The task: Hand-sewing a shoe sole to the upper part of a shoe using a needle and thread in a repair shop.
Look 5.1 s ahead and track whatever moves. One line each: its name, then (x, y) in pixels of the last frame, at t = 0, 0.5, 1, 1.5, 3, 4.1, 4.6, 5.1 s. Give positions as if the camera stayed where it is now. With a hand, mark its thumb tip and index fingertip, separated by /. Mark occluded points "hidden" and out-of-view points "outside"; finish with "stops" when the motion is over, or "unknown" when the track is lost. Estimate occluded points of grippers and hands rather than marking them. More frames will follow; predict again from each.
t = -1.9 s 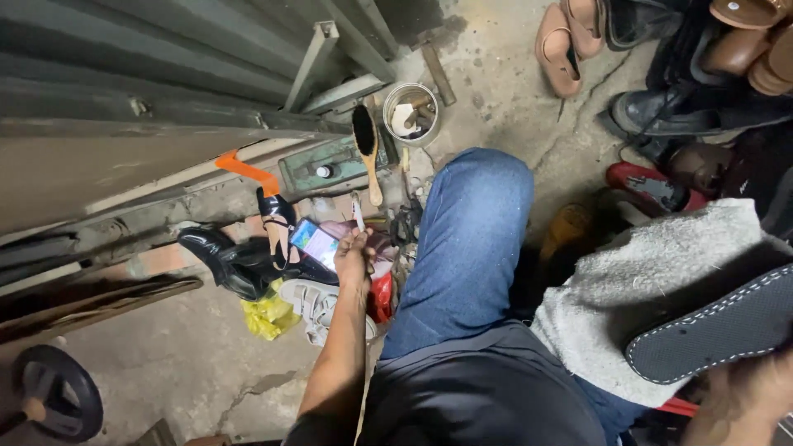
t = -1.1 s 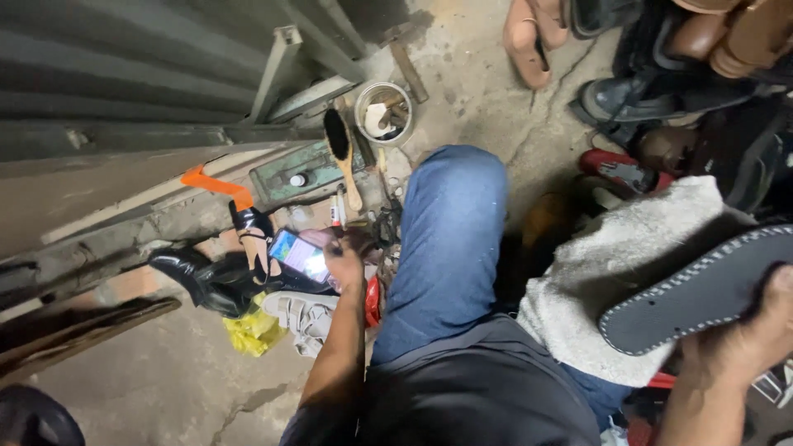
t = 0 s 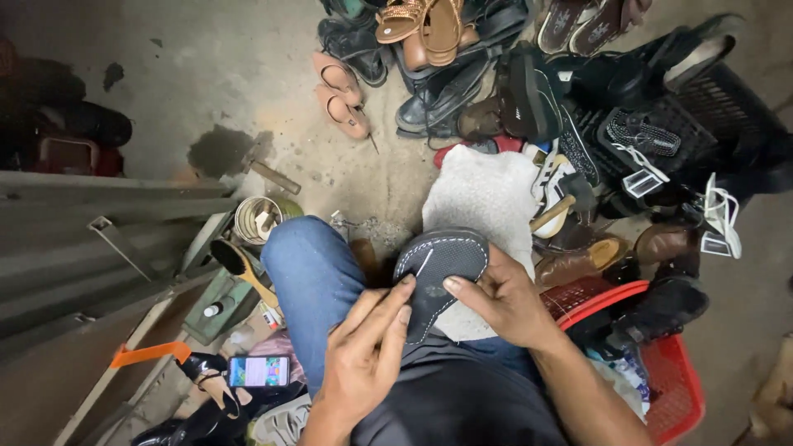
black sandal with white stitching: (434, 275) (430, 279) (427, 276) (388, 286) hidden (367, 285) stops
wooden-handled sewing awl: (411, 280) (412, 282) (405, 288) (354, 300) (301, 290) hidden (286, 295) (340, 277)
white sewing thread: hidden hidden hidden hidden hidden (391, 269) (387, 290) (370, 267)
left hand: (404, 312)/(411, 282) (404, 314)/(411, 285) (392, 324)/(402, 288) (339, 331)/(354, 301) (379, 306)/(388, 294) (372, 274)/(370, 267) (384, 247)/(387, 251) (346, 277)/(346, 283)
right hand: (447, 280)/(436, 251) (443, 286)/(432, 258) (439, 287)/(434, 258) (384, 310)/(395, 276) (361, 275)/(339, 274) (421, 284)/(400, 271) (422, 316)/(405, 333) (377, 277)/(364, 265)

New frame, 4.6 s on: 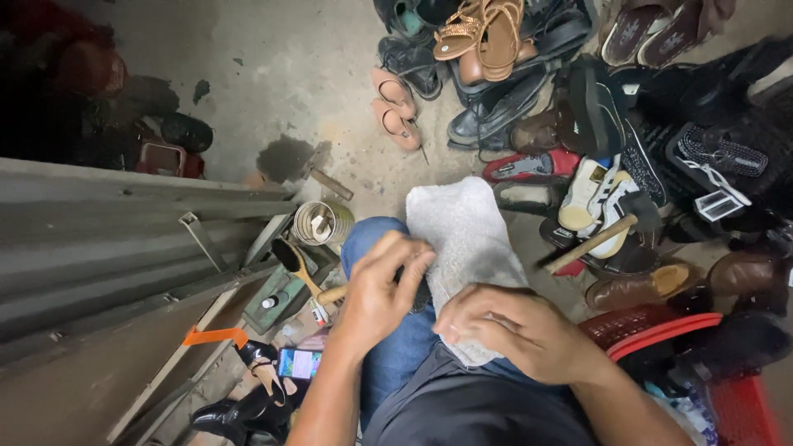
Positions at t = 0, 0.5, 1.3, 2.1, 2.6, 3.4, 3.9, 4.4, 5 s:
wooden-handled sewing awl: (341, 291) (388, 280) (297, 317) (269, 367) hidden hidden hidden hidden hidden
white sewing thread: (434, 295) (413, 275) (378, 283) (344, 300) (574, 334) (514, 240) (364, 294) (354, 292) (415, 276)
left hand: (433, 254)/(436, 258) (394, 281)/(394, 286) (316, 318)/(303, 315) (235, 336)/(251, 355) (361, 278)/(342, 241) (323, 297)/(294, 281) (327, 300)/(342, 309) (214, 306)/(220, 302) (296, 299)/(285, 292)
right hand: (467, 322)/(449, 337) (424, 283)/(412, 271) (456, 303)/(442, 257) (607, 306)/(607, 303) (603, 273)/(587, 261) (548, 255)/(541, 260) (491, 284)/(505, 285) (608, 300)/(615, 309) (624, 266)/(649, 244)

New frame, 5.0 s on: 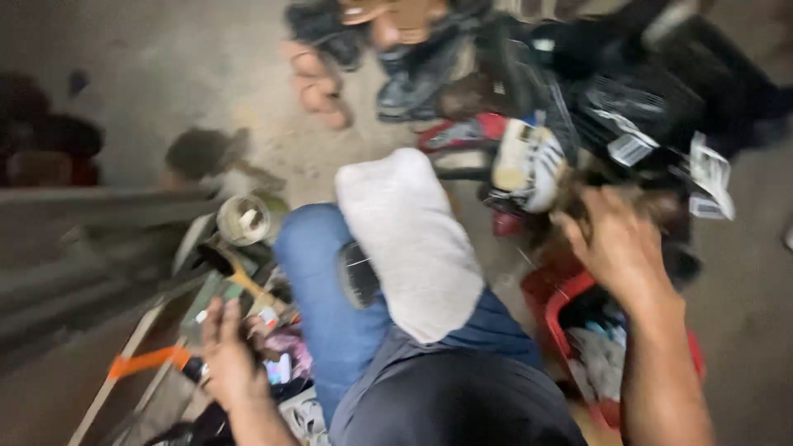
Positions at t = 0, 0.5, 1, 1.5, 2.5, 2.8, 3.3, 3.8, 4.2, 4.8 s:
black sandal with white stitching: (358, 275) (358, 275) (361, 274) (417, 243) (412, 236) (393, 246) (370, 251) (358, 261) stops
wooden-handled sewing awl: hidden (329, 288) (341, 279) (356, 268) (410, 244) (370, 258) (347, 251) (332, 261) (332, 265) (302, 298)
white sewing thread: (358, 261) (328, 267) (294, 273) (343, 249) (343, 249) (343, 249) (341, 251) (338, 252) (340, 256) (300, 280)
left hand: (233, 306)/(220, 300) (348, 290)/(340, 263) (297, 288)/(263, 272) (352, 295)/(356, 265) (402, 265)/(419, 245) (350, 280)/(375, 260) (332, 269)/(360, 255) (333, 266)/(343, 261) (340, 268)/(346, 267) (320, 295)/(306, 287)
right hand: (559, 220)/(579, 196) (373, 260)/(377, 251) (349, 306)/(362, 258) (449, 245)/(444, 245) (443, 242)/(449, 251) (397, 265)/(412, 254) (366, 272)/(375, 247) (377, 260)/(369, 254) (374, 248)/(357, 241) (398, 278)/(390, 283)

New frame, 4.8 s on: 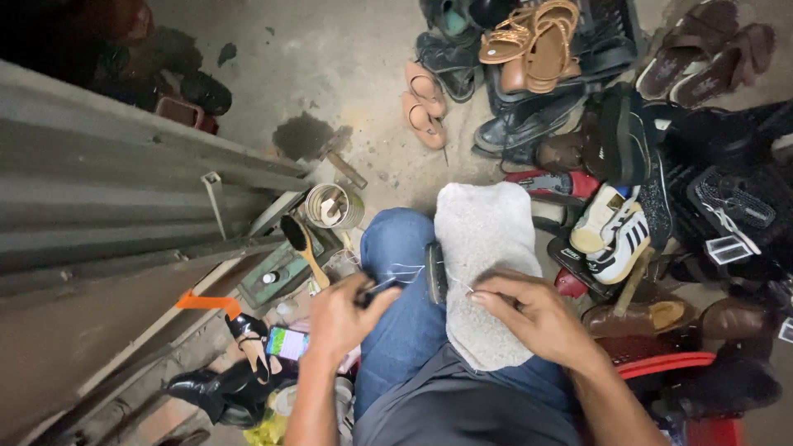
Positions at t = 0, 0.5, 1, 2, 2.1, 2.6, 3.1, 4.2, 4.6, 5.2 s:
black sandal with white stitching: (435, 273) (435, 274) (459, 262) (459, 260) (460, 262) (464, 260) (472, 260) stops
wooden-handled sewing awl: (375, 290) (390, 291) (422, 272) hidden hidden hidden hidden (442, 270) (449, 277) (461, 287)
white sewing thread: (406, 270) (414, 269) (446, 259) (395, 270) (398, 273) (384, 265) (419, 255) (473, 247) (408, 247) (419, 260)
left hand: (396, 291)/(378, 282) (420, 285)/(415, 273) (440, 260)/(443, 261) (292, 305)/(278, 303) (319, 286)/(302, 269) (299, 284)/(303, 304) (337, 268)/(314, 243) (455, 265)/(460, 261) (308, 275)/(308, 266) (474, 279)/(486, 273)
right hand: (480, 298)/(467, 300) (434, 307)/(442, 255) (466, 292)/(482, 272) (468, 288)/(483, 277) (471, 288)/(485, 277) (478, 286)/(490, 272) (504, 273)/(510, 277) (506, 273)/(510, 271) (506, 268)/(512, 270) (506, 289)/(514, 278)

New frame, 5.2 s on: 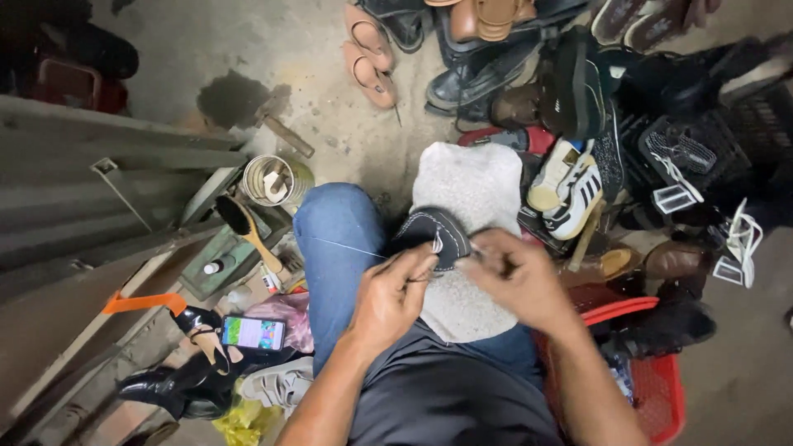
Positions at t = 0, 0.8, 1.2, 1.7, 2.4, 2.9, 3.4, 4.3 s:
black sandal with white stitching: (430, 238) (423, 238) (424, 238) (429, 239) (462, 248) (466, 245) stops
wooden-handled sewing awl: (415, 273) (415, 283) (421, 283) (428, 283) (403, 250) (450, 250) (440, 253) (435, 258)
white sewing thread: (365, 251) (349, 251) (352, 251) (356, 255) (400, 232) stops
left hand: (429, 263)/(441, 256) (435, 259)/(444, 244) (439, 258)/(451, 241) (441, 258)/(454, 242) (410, 270)/(418, 234) (446, 275)/(453, 238) (444, 272)/(444, 242) (442, 269)/(442, 243)
right hand: (464, 267)/(472, 254) (514, 237)/(510, 267) (460, 273)/(470, 243) (462, 267)/(497, 291) (515, 246)/(537, 269) (499, 251)/(501, 242) (505, 254)/(501, 243) (504, 254)/(504, 249)

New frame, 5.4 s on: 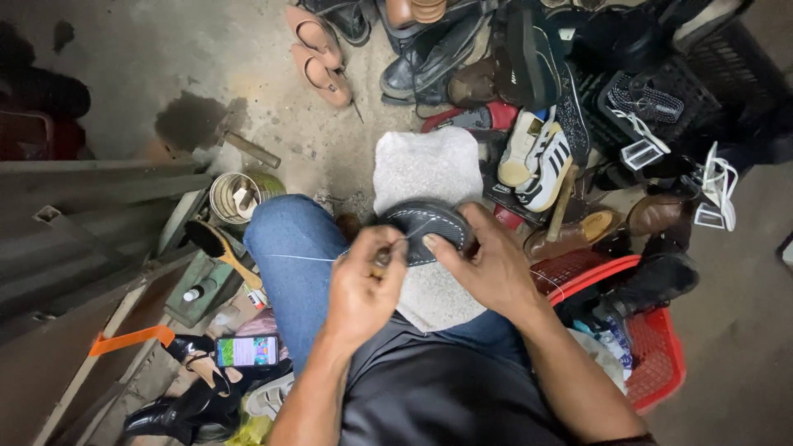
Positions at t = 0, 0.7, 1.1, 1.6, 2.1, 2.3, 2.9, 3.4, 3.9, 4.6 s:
wooden-handled sewing awl: (387, 251) (400, 249) (396, 254) (404, 254) (398, 259) (386, 265) (376, 266) (392, 268) (399, 254) (395, 263)
white sewing thread: (320, 259) (427, 223) (428, 224) (431, 225) (354, 249) (355, 244) stops
left hand: (400, 251)/(405, 242) (395, 261)/(410, 238) (387, 251)/(399, 230) (401, 262)/(412, 244) (400, 262)/(408, 241) (397, 266)/(403, 251) (389, 268)/(396, 247) (390, 272)/(401, 256) (390, 265)/(403, 247) (404, 266)/(415, 253)
right hand: (427, 242)/(449, 229) (429, 236)/(453, 238) (428, 240)/(452, 242) (432, 239)/(453, 244) (433, 243)/(455, 250) stops

